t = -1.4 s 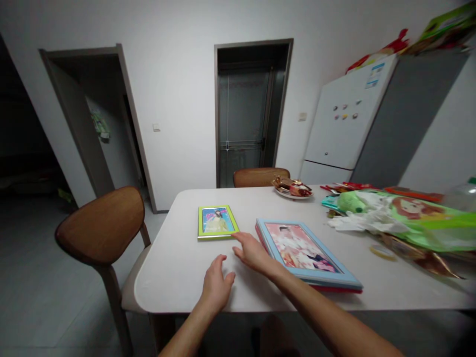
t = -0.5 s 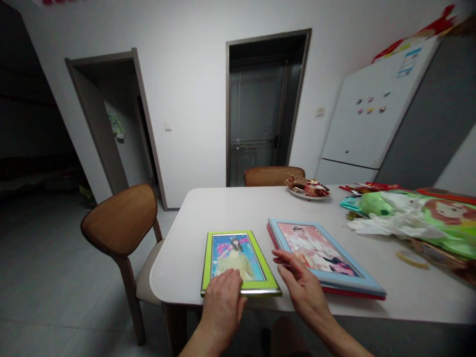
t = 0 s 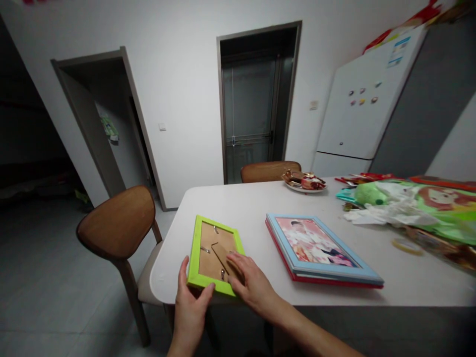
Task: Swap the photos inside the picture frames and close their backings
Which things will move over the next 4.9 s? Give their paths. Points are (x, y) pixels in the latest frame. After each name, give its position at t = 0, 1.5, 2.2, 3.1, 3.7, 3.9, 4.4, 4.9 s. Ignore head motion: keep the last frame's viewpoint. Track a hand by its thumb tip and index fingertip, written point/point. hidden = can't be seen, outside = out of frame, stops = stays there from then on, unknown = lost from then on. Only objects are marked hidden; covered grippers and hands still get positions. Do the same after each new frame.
green picture frame: (217, 255) (226, 267) (226, 268) (229, 267) (229, 266) (229, 268) (233, 265) (235, 264)
brown backing board with stand: (217, 254) (225, 265) (225, 267) (229, 265) (229, 264) (227, 258) (184, 266) (181, 271)
left hand: (210, 280)/(189, 257) (217, 309)/(221, 294) (218, 311)/(220, 292) (219, 310)/(222, 288) (221, 310)/(223, 288) (219, 292)/(214, 267) (167, 270)/(166, 262) (172, 279)/(172, 266)
right hand: (231, 277)/(225, 258) (222, 278)/(220, 276) (217, 246)/(218, 246) (245, 253)/(239, 255) (237, 276)/(231, 261) (237, 270)/(232, 258) (250, 261)/(249, 247) (258, 260)/(254, 239)

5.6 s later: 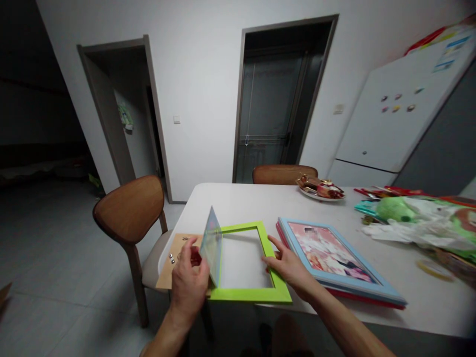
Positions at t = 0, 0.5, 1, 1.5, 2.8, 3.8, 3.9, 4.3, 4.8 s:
brown backing board with stand: (182, 261) (182, 261) (182, 261) (182, 261) (182, 261) (238, 260) (244, 260) stops
photo of woman in yellow dress: (212, 248) (211, 260) (212, 261) (214, 239) (243, 261) hidden hidden hidden hidden
left hand: (203, 258)/(198, 240) (187, 278)/(186, 264) (197, 284)/(198, 266) (211, 266)/(217, 244) (222, 296)/(223, 268) (228, 289)/(231, 269) (235, 290)/(239, 273) (239, 293)/(241, 288) (237, 306)/(236, 278)
right hand: (265, 256)/(267, 236) (271, 267)/(265, 252) (241, 261)/(237, 246) (226, 242)/(228, 224) (257, 250)/(260, 247) (258, 281)/(247, 266) (266, 281)/(254, 268) (262, 283)/(253, 269) (261, 258)/(255, 257)

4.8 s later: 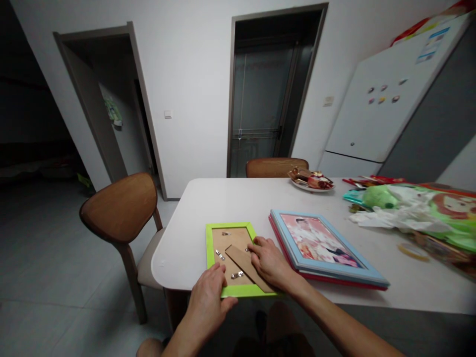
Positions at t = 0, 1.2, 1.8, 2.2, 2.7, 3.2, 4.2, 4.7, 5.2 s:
green picture frame: (235, 258) (236, 258) (234, 259) (234, 261) (236, 264) (236, 266) (324, 228) (312, 237) (240, 208)
photo of woman in yellow dress: hidden hidden hidden hidden hidden hidden (321, 225) (311, 235) (240, 206)
light blue picture frame: (320, 243) (320, 243) (320, 243) (320, 243) (320, 243) (320, 243) (320, 243) (312, 249) (240, 220)
red picture frame: (319, 254) (319, 254) (319, 254) (319, 254) (319, 254) (319, 254) (319, 254) (314, 264) (241, 229)
left hand: (231, 299)/(230, 273) (228, 301)/(226, 269) (228, 301)/(227, 269) (228, 304)/(226, 270) (227, 309)/(227, 275) (234, 320)/(239, 290) (307, 253)/(293, 230) (288, 270)/(276, 243) (223, 225)/(220, 220)
right hand: (254, 252)/(248, 250) (236, 287)/(233, 288) (223, 259)/(221, 261) (220, 265)/(219, 265) (224, 231)/(226, 228) (239, 230)/(236, 233) (345, 229)/(341, 217) (342, 249)/(330, 240) (257, 211)/(257, 209)

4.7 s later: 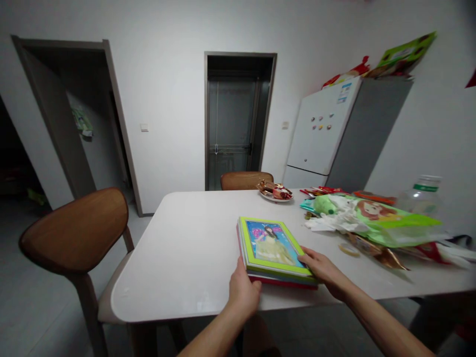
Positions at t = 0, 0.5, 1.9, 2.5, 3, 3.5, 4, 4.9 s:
green picture frame: (272, 246) (211, 222) (194, 216) (200, 219) (202, 249) (206, 293) (212, 286) (206, 287)
photo of woman in yellow dress: (271, 244) (211, 221) (194, 214) (199, 218) hidden hidden hidden hidden
light blue picture frame: (273, 258) (211, 235) hidden (201, 222) stops
red picture frame: (275, 272) (212, 244) (193, 240) stops
left hand: (253, 281)/(243, 255) (195, 241)/(192, 236) (172, 202)/(190, 228) (186, 236)/(191, 248) (205, 274)/(204, 259) (228, 345)/(236, 317) (235, 335)/(239, 313) (205, 352)/(202, 327)
right hand: (296, 254)/(288, 247) (227, 224)/(227, 222) (212, 201)/(208, 227) (203, 239)/(201, 232) (215, 245)/(216, 229) (232, 283)/(232, 259) (237, 279)/(230, 265) (201, 284)/(197, 281)

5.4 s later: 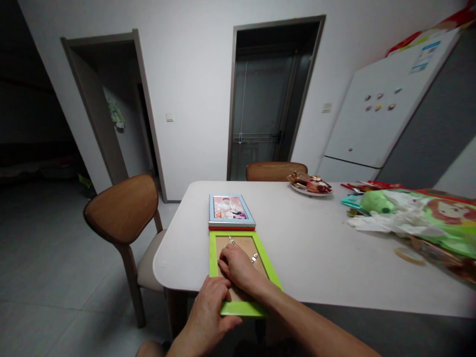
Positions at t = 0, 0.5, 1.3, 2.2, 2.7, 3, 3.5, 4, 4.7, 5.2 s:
green picture frame: (240, 270) (240, 270) (241, 269) (242, 269) (247, 271) (244, 269) (253, 267) (250, 270) stops
brown backing board with stand: (240, 268) (239, 267) (241, 267) (190, 261) (188, 264) (181, 262) stops
photo of woman in yellow dress: hidden hidden hidden (241, 267) (246, 269) (243, 263) (208, 259) (210, 267) (210, 262) (241, 256)
left hand: (237, 323)/(234, 304) (237, 320)/(235, 286) (232, 319)/(231, 303) (176, 264)/(172, 255) (191, 270)/(190, 253) (265, 303)/(261, 268) (193, 275)/(189, 255) (190, 290)/(190, 273) (207, 288)/(219, 264) (225, 262)/(219, 246)
right hand: (222, 261)/(222, 265) (230, 241)/(229, 241) (243, 283)/(236, 264) (256, 256)/(253, 243) (268, 258)/(266, 238) (262, 254)/(264, 231) (273, 257)/(271, 241) (274, 260)/(272, 248) (228, 253)/(228, 232) (256, 250)/(248, 236)

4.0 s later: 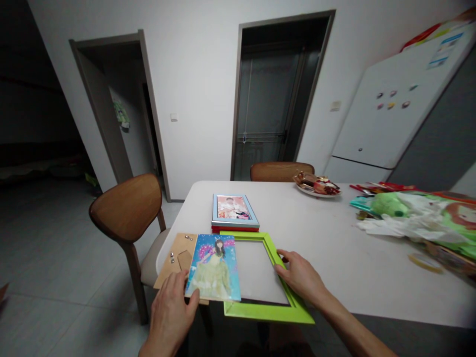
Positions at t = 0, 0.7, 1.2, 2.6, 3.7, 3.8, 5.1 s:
brown backing board with stand: (179, 262) (179, 262) (179, 262) (188, 261) (257, 273) (255, 272) (247, 271)
photo of woman in yellow dress: (213, 267) (213, 262) (245, 257) (255, 269) hidden hidden hidden
left hand: (193, 290)/(193, 273) (210, 289)/(223, 264) (228, 263)/(223, 246) (169, 288)/(171, 270) (255, 325)/(248, 287) (259, 334)/(250, 289) (242, 322)/(241, 297)
right hand: (279, 262)/(277, 250) (231, 254)/(232, 232) (260, 251)/(253, 237) (194, 295)/(195, 270) (280, 299)/(264, 281) (279, 298)/(263, 281) (269, 267)/(259, 261)

